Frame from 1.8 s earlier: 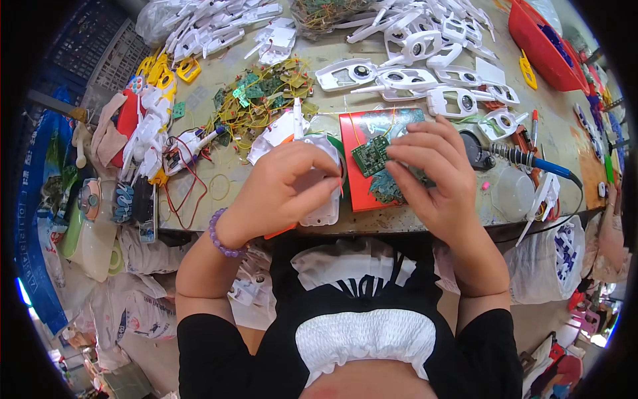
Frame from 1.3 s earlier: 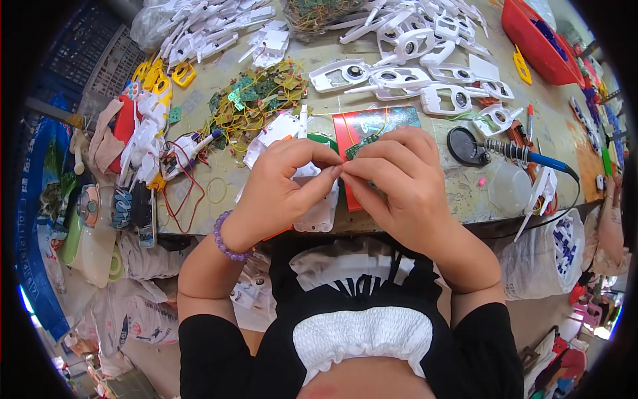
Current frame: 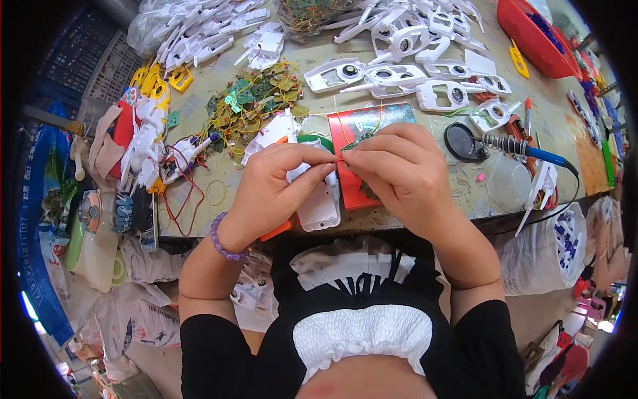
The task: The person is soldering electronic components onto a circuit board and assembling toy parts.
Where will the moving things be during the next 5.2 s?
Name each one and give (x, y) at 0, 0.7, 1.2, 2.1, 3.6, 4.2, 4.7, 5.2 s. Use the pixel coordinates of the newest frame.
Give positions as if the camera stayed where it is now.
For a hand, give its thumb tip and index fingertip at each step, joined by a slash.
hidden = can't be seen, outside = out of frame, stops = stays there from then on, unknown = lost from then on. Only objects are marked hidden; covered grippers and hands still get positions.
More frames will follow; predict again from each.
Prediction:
green circuit board: (357, 146) (356, 148) (361, 152) (348, 178) (341, 178) stops
left hand: (324, 172)/(329, 161) (324, 169)/(328, 156) (325, 179)/(329, 168) (341, 202)/(344, 190) (344, 205)/(343, 194) (342, 210)/(343, 199) stops
right hand: (364, 171)/(352, 157) (346, 175)/(353, 167) (365, 168)/(379, 153) (365, 199)/(353, 146) (370, 199)/(365, 190) (372, 201)/(367, 191) (374, 200)/(365, 188) (427, 189)/(424, 181)

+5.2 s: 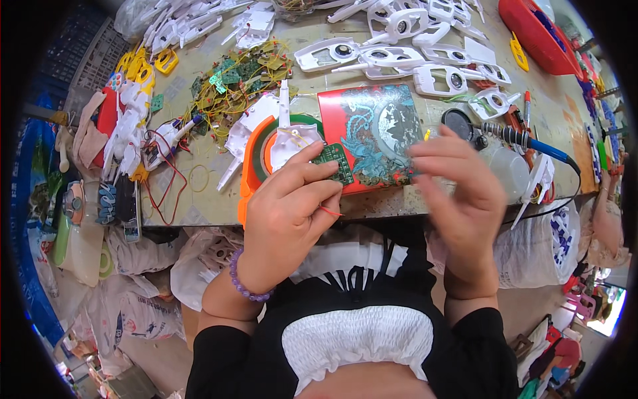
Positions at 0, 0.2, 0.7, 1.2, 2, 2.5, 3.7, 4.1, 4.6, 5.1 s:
blue-handled soldering iron: (529, 143) (529, 143) (541, 149) (466, 265) (435, 244) (443, 245) (356, 110) stops
left hand: (335, 195)/(336, 184) (340, 195)/(341, 183) (334, 194)/(337, 182) (334, 195)/(336, 184) (332, 192)/(337, 186) (332, 192)/(337, 185) (319, 200)/(316, 186) (327, 186)/(330, 177) stops
right hand: (430, 175)/(426, 166) (540, 173)/(543, 166) (566, 157)/(560, 157) (509, 323)/(507, 288) (481, 310)/(477, 272) (491, 320)/(490, 282) (355, 155)/(349, 139) (356, 156)/(349, 138) (356, 157)/(349, 138) (353, 156)/(345, 134)

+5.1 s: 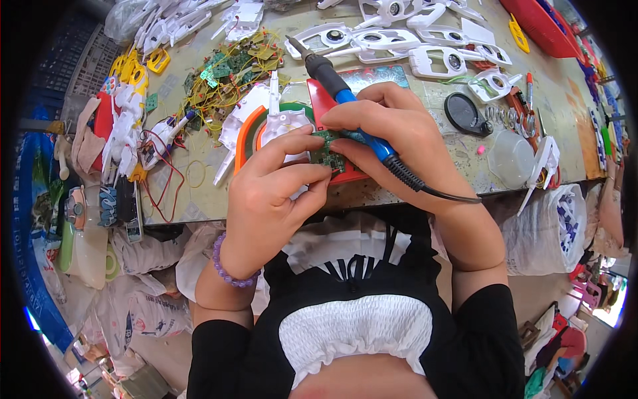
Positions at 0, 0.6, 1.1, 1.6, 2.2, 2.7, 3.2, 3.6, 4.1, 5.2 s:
green circuit board: (328, 151) (330, 150) (327, 153) (329, 152) (324, 148) (329, 149) (327, 151) (324, 152) (330, 145) (272, 159)
blue-handled soldering iron: (341, 92) (514, 138) (454, 207) (451, 210) (589, 175) (532, 129) (536, 136) stops
left hand: (320, 178)/(326, 168) (324, 177)/(325, 169) (323, 180)/(329, 170) (324, 179)/(328, 170) (314, 175)/(319, 166) (320, 177)/(324, 169) (305, 152)/(310, 129) (299, 138)/(306, 117) (348, 148)/(316, 125) (271, 181)/(265, 128)
right hand: (343, 143)/(332, 121) (550, 187)/(535, 140) (508, 238)/(488, 213) (498, 244)/(483, 215) (612, 197)/(603, 184) (548, 120)/(539, 122) outside/(476, 393) outside/(457, 396) (432, 391)/outside (290, 117)/(278, 108)

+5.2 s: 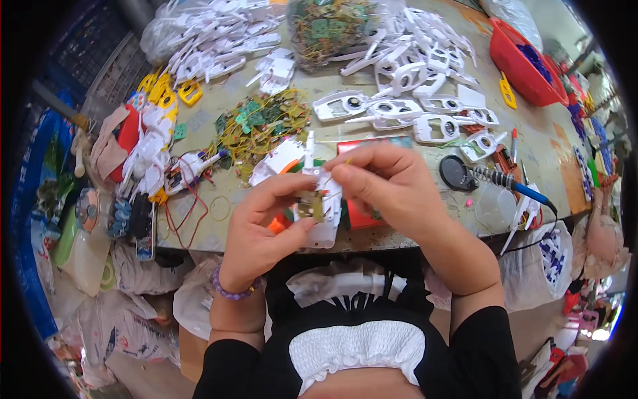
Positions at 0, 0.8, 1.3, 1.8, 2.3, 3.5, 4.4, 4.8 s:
green circuit board: (310, 204) hidden hidden hidden hidden hidden (296, 214) (291, 221)
white toy shell with speaker: (405, 77) (405, 77) (405, 77) (405, 77) (405, 77) (356, 168) (372, 170) (364, 171)
left hand: (306, 222)/(307, 179) (303, 200)/(308, 179) (305, 188)/(307, 174) (306, 193)/(306, 183) (298, 195)/(295, 182) (301, 204)/(300, 196) (292, 203)/(291, 193) (280, 204)/(280, 196)
right hand: (336, 174)/(323, 166) (316, 207)/(308, 193) (339, 187)/(330, 153) (321, 186)/(314, 173) (385, 97)/(380, 95) (381, 109)/(378, 90) (425, 169)/(429, 154) (402, 150)/(411, 145)

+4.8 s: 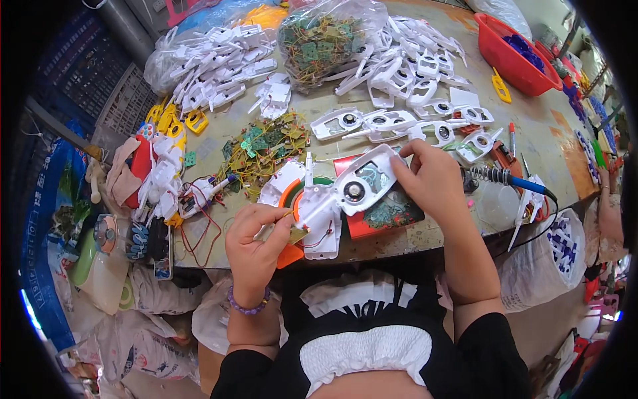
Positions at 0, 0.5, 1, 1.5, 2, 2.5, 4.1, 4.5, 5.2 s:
blue-handled soldering iron: (510, 180) (510, 180) (510, 180) (510, 180) (510, 180) (510, 180) (455, 241) (450, 237) (484, 232)
white toy shell with speaker: (363, 184) (373, 180) stops
left hand: (286, 220)/(285, 213) (307, 227)/(307, 221) (347, 222)/(347, 215) (362, 212)/(361, 207) (369, 222)/(369, 213) (369, 208)/(367, 206) (371, 201)/(366, 206) stops
right hand: (396, 160)/(406, 155) (367, 135)/(367, 129) (384, 209)/(382, 199) (413, 217)/(419, 205) (394, 219)/(396, 205) (467, 225)/(470, 217) (474, 264)/(476, 252) (468, 262)/(472, 249) (517, 259)/(512, 246)

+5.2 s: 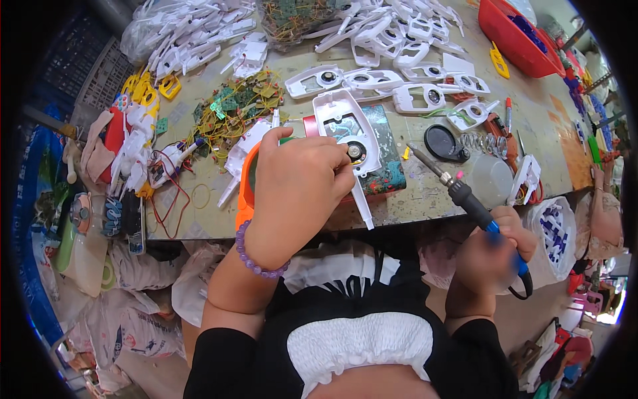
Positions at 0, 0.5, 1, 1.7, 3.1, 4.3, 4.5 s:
blue-handled soldering iron: (475, 208) (444, 167) (397, 146) (451, 217) (440, 215) (496, 205) (495, 200)
left hand: (344, 162)/(339, 166) (326, 177)/(327, 168) (345, 173)/(340, 172) (342, 168)/(339, 168) (343, 170)/(340, 161) (336, 225)/(358, 207) (346, 212)/(354, 200)
right hand: (511, 244)/(505, 228) (445, 211)/(461, 179) (382, 196)/(400, 168) (485, 253)/(479, 232) (458, 245)/(461, 225) (527, 233)/(518, 216) (526, 229)/(517, 213)

